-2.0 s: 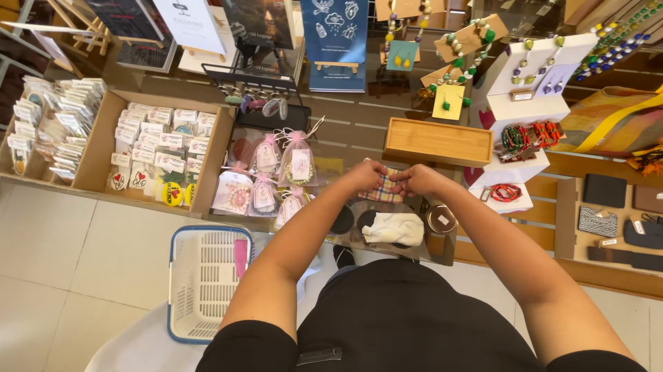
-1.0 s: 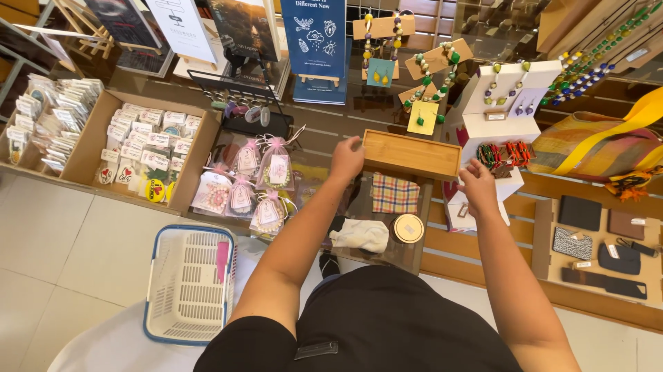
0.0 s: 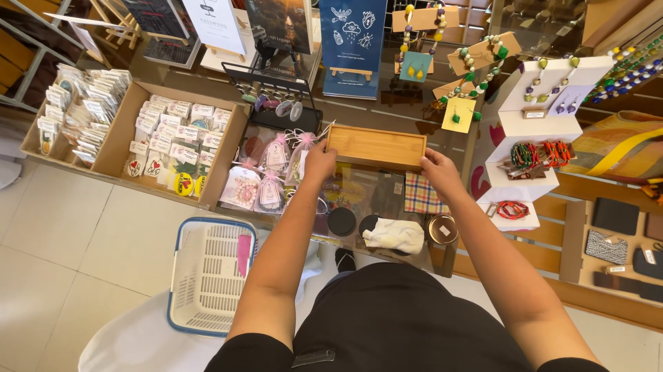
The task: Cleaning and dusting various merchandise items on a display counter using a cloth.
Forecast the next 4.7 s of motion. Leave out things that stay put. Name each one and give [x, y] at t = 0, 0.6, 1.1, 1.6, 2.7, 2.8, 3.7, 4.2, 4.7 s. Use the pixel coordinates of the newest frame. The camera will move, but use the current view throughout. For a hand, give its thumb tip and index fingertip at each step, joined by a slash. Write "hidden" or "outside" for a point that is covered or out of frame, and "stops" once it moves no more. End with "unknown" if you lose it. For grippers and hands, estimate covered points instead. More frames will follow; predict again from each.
plaid fabric pouch: [423, 194] [422, 198] [449, 175] [457, 149] [445, 193] [447, 184] [433, 203] [418, 209] [418, 220]
white dusting cloth: [395, 235] [395, 235] [395, 235] [395, 235] [395, 235] [395, 235] [395, 235] [395, 235] [407, 252]
left hand: [334, 151]/[326, 142] [423, 185]/[429, 182] [444, 176]/[452, 164] [456, 147]/[456, 135] [444, 191]/[447, 186] [444, 187]/[446, 176] [434, 186]/[429, 201] [418, 209]/[419, 205] [402, 250]/[390, 241]
right hand: [421, 158]/[426, 150] [434, 186]/[431, 184] [460, 174]/[453, 165] [472, 145]/[461, 135] [457, 192]/[448, 181] [459, 185]/[451, 173] [445, 201]/[434, 189] [433, 205]/[425, 195] [423, 222]/[425, 208]

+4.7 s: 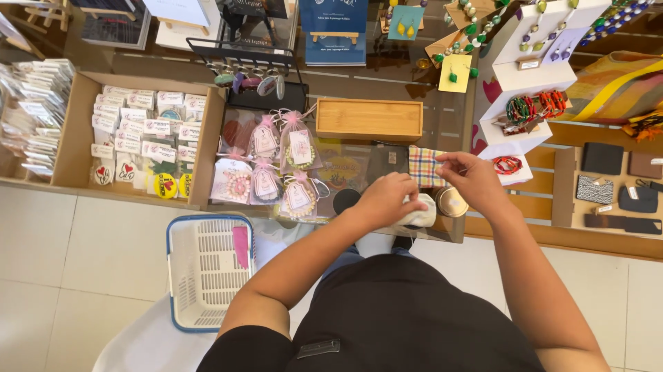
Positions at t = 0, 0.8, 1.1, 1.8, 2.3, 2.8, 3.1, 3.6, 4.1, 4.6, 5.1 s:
white dusting cloth: [417, 211] [347, 159] [326, 178] [350, 174] [363, 149] [352, 152] [350, 154] [350, 161] [367, 127] [355, 115] [354, 131]
black-lidded candle jar: [346, 202] [346, 202] [341, 202] [351, 192] [376, 161] [381, 158] [387, 152] [390, 147] [382, 155] [387, 143] [387, 140]
left hand: [424, 208]/[409, 201] [360, 176]/[359, 165] [335, 210]/[333, 196] [337, 208]/[348, 193] [341, 196]/[354, 176] [344, 172]/[343, 154] [341, 175]/[338, 161] [349, 194]/[344, 178] [354, 176]/[376, 161] [350, 159]/[355, 139] [349, 155]/[346, 134]
right hand: [440, 176]/[439, 161] [399, 205]/[394, 182] [358, 231]/[350, 188] [342, 216]/[337, 176] [358, 193]/[368, 151] [378, 192]/[383, 144] [372, 190]/[393, 139] [375, 185]/[397, 132] [373, 196]/[386, 142] [376, 184]/[396, 128] [385, 181]/[400, 130]

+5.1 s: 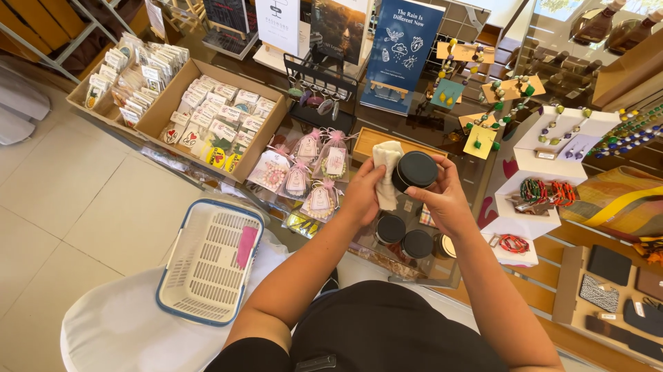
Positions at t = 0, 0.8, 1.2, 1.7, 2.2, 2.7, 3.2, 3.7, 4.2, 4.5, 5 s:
white dusting cloth: [386, 170] [395, 187] [388, 177] [397, 166] [435, 169] [408, 167] [389, 166] [394, 181] [351, 183] [363, 209] [370, 152]
black-lidded candle jar: [415, 172] [426, 176] [418, 174] [434, 172] [435, 198] [433, 182] [416, 183] [415, 174] [367, 179] [364, 179] [374, 166]
left hand: [383, 168]/[386, 152] [394, 181]/[393, 168] [383, 171]/[385, 162] [395, 176]/[396, 158] [423, 180]/[435, 163] [403, 174]/[408, 159] [384, 171]/[385, 156] [383, 191]/[399, 185] [348, 184]/[354, 168] [360, 195]/[368, 180] [362, 161]/[367, 147]
right hand: [408, 192]/[431, 157] [402, 192]/[438, 164] [403, 194]/[431, 158] [415, 191]/[453, 153] [442, 208]/[435, 184] [461, 169]/[423, 170] [438, 182]/[415, 173] [434, 183]/[418, 172] [364, 203]/[386, 165] [360, 210]/[387, 166] [368, 196]/[384, 156]

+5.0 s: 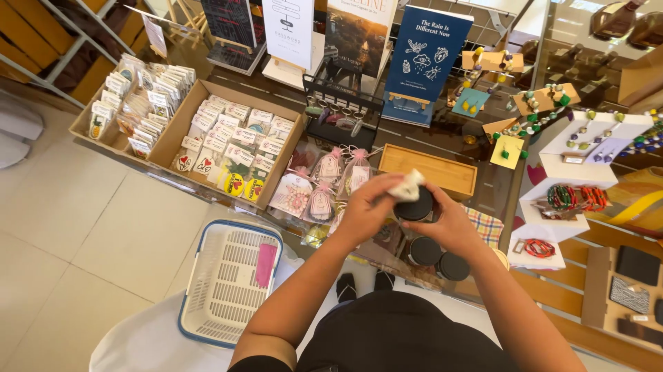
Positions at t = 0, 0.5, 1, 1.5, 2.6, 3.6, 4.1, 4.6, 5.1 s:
white dusting cloth: [407, 187] [371, 169] [370, 163] [365, 174] [393, 212] [424, 234] [415, 208] [461, 198] [471, 188]
black-lidded candle jar: [414, 205] [425, 159] [408, 154] [403, 156] stops
black-lidded candle jar: [424, 251] [424, 251] [424, 251] [424, 251] [422, 253] [452, 208] [461, 202] [455, 209] [459, 207]
left hand: [398, 196]/[404, 182] [367, 163]/[366, 151] [367, 162]/[368, 150] [359, 176]/[361, 162] [388, 214]/[393, 203] [425, 215]/[427, 207] [408, 202]/[410, 194] [451, 208]/[468, 202] [455, 197]/[476, 189]
right hand: [405, 231]/[418, 185] [413, 175]/[434, 143] [398, 166]/[416, 140] [394, 166]/[414, 139] [421, 271]/[423, 237] [433, 226]/[454, 186] [435, 220]/[466, 181] [432, 226]/[457, 184] [436, 228]/[456, 190]

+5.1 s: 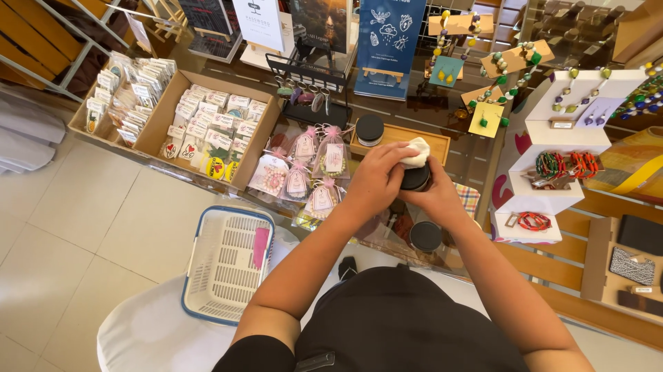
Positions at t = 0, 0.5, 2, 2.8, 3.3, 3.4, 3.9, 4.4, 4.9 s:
white dusting cloth: [414, 153] [392, 158] [376, 176] [373, 177] [367, 160] [369, 160] [372, 171] [353, 161] [362, 159]
black-lidded candle jar: [415, 176] [416, 168] [401, 171] [395, 169] [397, 168] [395, 171] [389, 189] [369, 180] [400, 150]
left hand: [400, 164]/[418, 154] [382, 165]/[392, 155] [371, 173]/[369, 163] [369, 172]/[368, 165] [363, 165]/[364, 149] [364, 168]/[368, 152] [364, 181]/[375, 171] [344, 167]/[353, 153] [357, 158]/[361, 144]
right hand: [394, 199]/[415, 160] [402, 188]/[423, 148] [380, 182]/[408, 149] [389, 185]/[410, 151] [395, 177]/[409, 149] [398, 178]/[406, 151] [413, 179]/[395, 168] [402, 168]/[374, 169] [405, 148]/[410, 147]

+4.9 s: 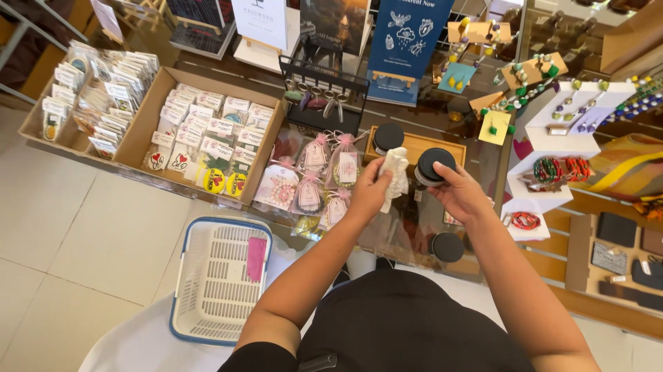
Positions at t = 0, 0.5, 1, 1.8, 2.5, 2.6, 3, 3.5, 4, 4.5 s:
white dusting cloth: [394, 175] [408, 179] [398, 173] [384, 198] [410, 213] [417, 214] [421, 218] [474, 191] [496, 206] [506, 194]
black-lidded candle jar: [435, 167] [433, 144] [423, 143] [424, 145] [417, 143] stops
black-lidded candle jar: [446, 247] [446, 247] [446, 247] [446, 247] [439, 243] [440, 243] [450, 222] [470, 200] [472, 212] [485, 198]
left hand: [389, 174]/[391, 159] [406, 177]/[407, 164] [397, 171]/[395, 157] [380, 197]/[381, 183] [408, 214]/[410, 199] [413, 214]/[415, 199] [422, 215]/[421, 203] [462, 200]/[474, 186] [484, 215]/[504, 210] [489, 202]/[510, 197]
right hand: [437, 164]/[440, 163] [435, 143]/[440, 139] [427, 142]/[434, 137] [434, 140]/[441, 136] [434, 258]/[433, 224] [438, 261]/[435, 222] [445, 240]/[454, 200] [456, 218]/[473, 178] [448, 220]/[461, 186] [467, 213]/[477, 183]

